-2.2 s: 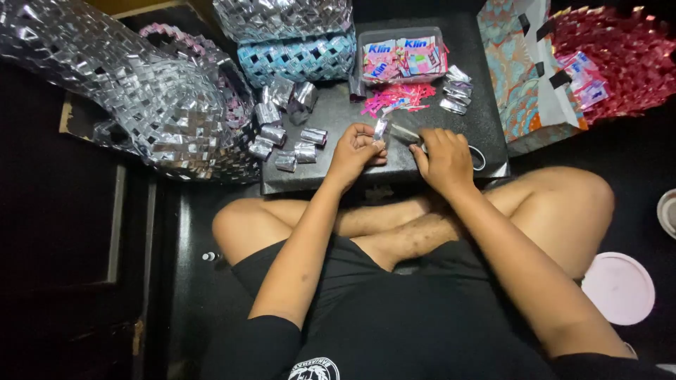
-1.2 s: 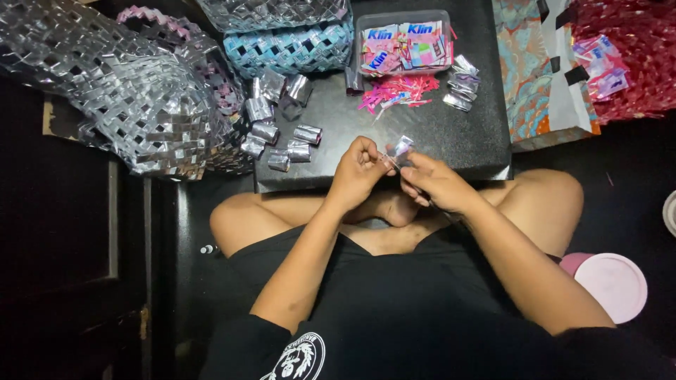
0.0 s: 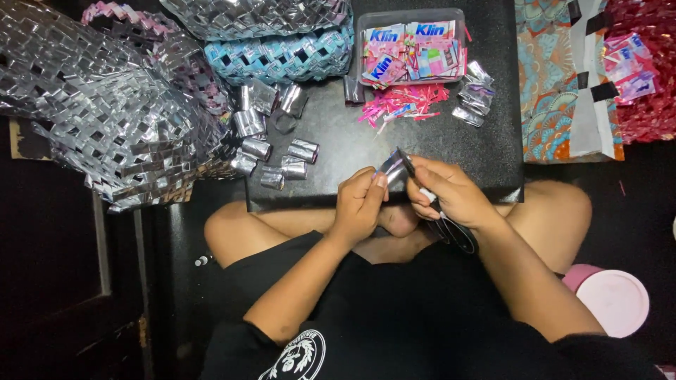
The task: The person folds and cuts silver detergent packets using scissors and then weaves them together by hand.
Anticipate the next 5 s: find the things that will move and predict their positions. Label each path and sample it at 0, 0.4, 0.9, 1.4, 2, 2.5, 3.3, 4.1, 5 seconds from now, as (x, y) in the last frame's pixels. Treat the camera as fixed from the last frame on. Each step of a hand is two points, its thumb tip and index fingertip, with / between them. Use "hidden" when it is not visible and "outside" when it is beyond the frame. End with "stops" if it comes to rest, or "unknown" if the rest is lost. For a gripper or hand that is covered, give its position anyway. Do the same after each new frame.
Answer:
black and white scissors: (435, 204) (454, 194) (450, 198) (446, 205) (449, 195) (439, 221) (524, 172) (448, 198) (430, 222)
silver detergent packet: (393, 169) (384, 171) (391, 184) (390, 185) (396, 180) (395, 179) (372, 187) (387, 189) (397, 176)
left hand: (382, 172)/(384, 203) (372, 180)/(374, 210) (379, 191)/(379, 219) (403, 192)/(400, 182) (404, 187)/(403, 190) (394, 182)/(402, 183) (370, 193)/(381, 194) (403, 197)/(406, 176) (385, 176)/(372, 166)
right hand: (423, 168)/(394, 158) (447, 151)/(421, 141) (411, 193)/(418, 184) (409, 185)/(413, 186) (417, 175)/(431, 161) (414, 190)/(390, 171) (533, 123)/(515, 100) (411, 190)/(414, 191) (413, 187)/(396, 154)

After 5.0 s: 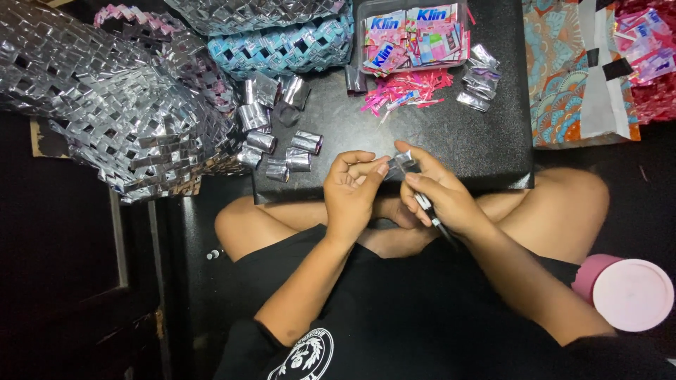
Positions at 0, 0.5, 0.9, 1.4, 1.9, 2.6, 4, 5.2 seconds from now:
black and white scissors: (429, 209) (429, 205) (474, 162) (472, 147) stops
silver detergent packet: (397, 166) (394, 170) (368, 169) (384, 167) (394, 167) (396, 168) (419, 174) (398, 187)
left hand: (386, 166)/(373, 155) (383, 171)/(362, 187) (356, 171)/(340, 166) (373, 166)/(370, 158) (385, 166)/(383, 153) (372, 161)/(381, 153) (416, 189)/(415, 181) (379, 165)/(405, 167)
right hand: (413, 176)/(397, 144) (415, 166)/(397, 146) (448, 141)/(451, 105) (417, 158)/(416, 145) (402, 180)/(405, 153) (409, 178)/(411, 154) (429, 161)/(422, 163) (418, 171)/(419, 186)

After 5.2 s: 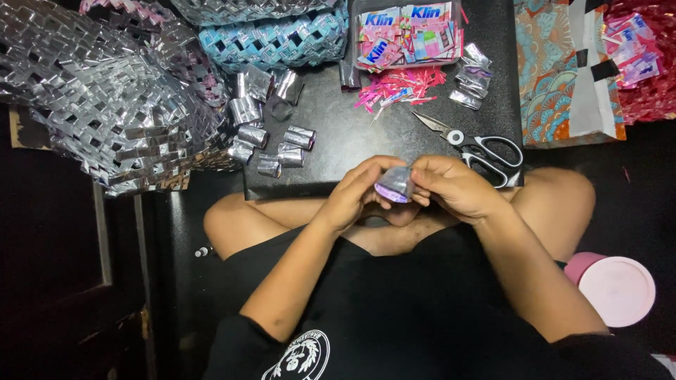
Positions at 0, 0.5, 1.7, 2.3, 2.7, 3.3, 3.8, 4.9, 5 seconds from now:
silver detergent packet: (394, 185) (398, 212) (411, 216) (398, 219) (388, 227) (407, 239) (413, 221) (430, 185) (420, 179)
left hand: (375, 162)/(401, 165) (385, 207)/(385, 212) (389, 215)/(397, 218) (384, 243)/(385, 230) (377, 236)/(378, 229) (385, 256)/(390, 245) (393, 249)/(401, 239) (428, 213)/(422, 205) (421, 205)/(407, 194)
right hand: (414, 169)/(415, 184) (425, 219)/(418, 215) (420, 227)/(429, 214) (405, 224)/(414, 215) (410, 230)/(404, 235) (426, 245)/(429, 241) (420, 211)/(414, 194) (436, 163)/(441, 157) (427, 162)/(438, 160)

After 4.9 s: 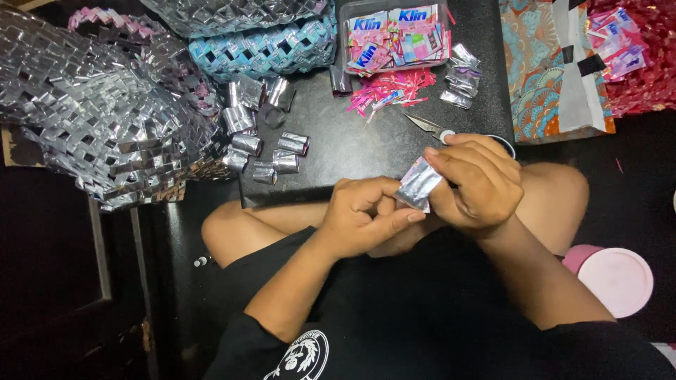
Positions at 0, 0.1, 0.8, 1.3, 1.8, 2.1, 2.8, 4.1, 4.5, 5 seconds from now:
silver detergent packet: (418, 184) (408, 179) (395, 169) (403, 159) (398, 172) (399, 183) (402, 169) (387, 164) (375, 169) (377, 169)
left hand: (418, 211)/(411, 204) (411, 204)/(396, 193) (383, 178)/(374, 175) (396, 181)/(402, 166) (387, 180)/(380, 179) (385, 179)/(386, 168) (395, 186)/(392, 161) (376, 159)/(387, 137) (374, 157)/(373, 152) (370, 158)/(382, 135)
right hand: (422, 162)/(428, 156) (414, 161)/(424, 158) (398, 158)/(406, 177) (423, 149)/(424, 155) (422, 163)/(405, 141) (407, 187)/(414, 187) (412, 170)/(416, 159) (396, 191)/(400, 167) (387, 189)/(386, 187) (394, 175)/(390, 184)

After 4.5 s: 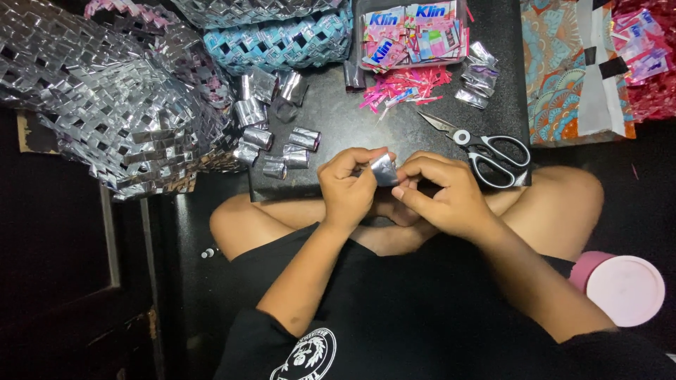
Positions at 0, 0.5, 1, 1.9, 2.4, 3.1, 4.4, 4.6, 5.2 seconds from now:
black and white scissors: (474, 144) (474, 144) (474, 144) (474, 144) (474, 144) (474, 144) (465, 143) (455, 180) (422, 206)
silver detergent packet: (384, 169) (388, 168) (380, 175) (399, 178) (403, 175) (406, 172) (388, 160) (384, 154) (397, 163)
left hand: (385, 156)/(383, 151) (380, 158)/(394, 134) (383, 157)/(377, 163) (388, 185)/(387, 160) (397, 183)/(398, 166) (400, 183)/(396, 168) (376, 167)/(370, 159) (373, 163)/(362, 149) (391, 169)/(375, 158)
right hand: (397, 190)/(396, 187) (404, 175)/(400, 184) (394, 186)/(392, 199) (412, 185)/(415, 172) (416, 177)/(418, 162) (412, 175)/(413, 159) (425, 131)/(435, 124) (434, 154)/(443, 112) (402, 168)/(379, 164)

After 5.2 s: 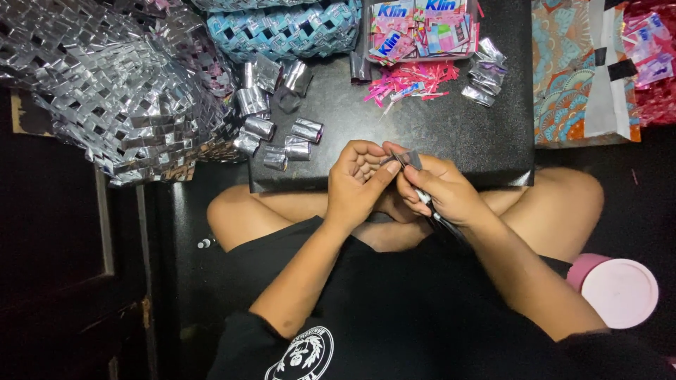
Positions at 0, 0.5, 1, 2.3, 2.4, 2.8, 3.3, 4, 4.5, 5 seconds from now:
black and white scissors: (429, 205) (513, 161) (446, 178) (439, 185) (439, 189) (442, 199) (439, 200) (465, 180) (454, 178) (466, 176)
silver detergent packet: (405, 159) (368, 156) (400, 162) (404, 144) (405, 144) (410, 157) (404, 155) (405, 167) (410, 157) (411, 151)
left hand: (397, 166)/(382, 154) (358, 163)/(357, 172) (394, 167)/(391, 175) (405, 163)/(399, 149) (401, 164)/(392, 145) (408, 169)/(387, 151) (401, 162)/(403, 181) (395, 177)/(392, 200) (396, 168)/(392, 153) (398, 159)/(397, 146)
right hand: (409, 165)/(387, 160) (521, 108)/(505, 78) (412, 160)/(414, 158) (417, 149)/(421, 155) (427, 149)/(412, 135) (420, 163)/(417, 192) (417, 153)/(421, 192) (425, 173)/(424, 151) (427, 149)/(428, 156) (436, 143)/(435, 129)

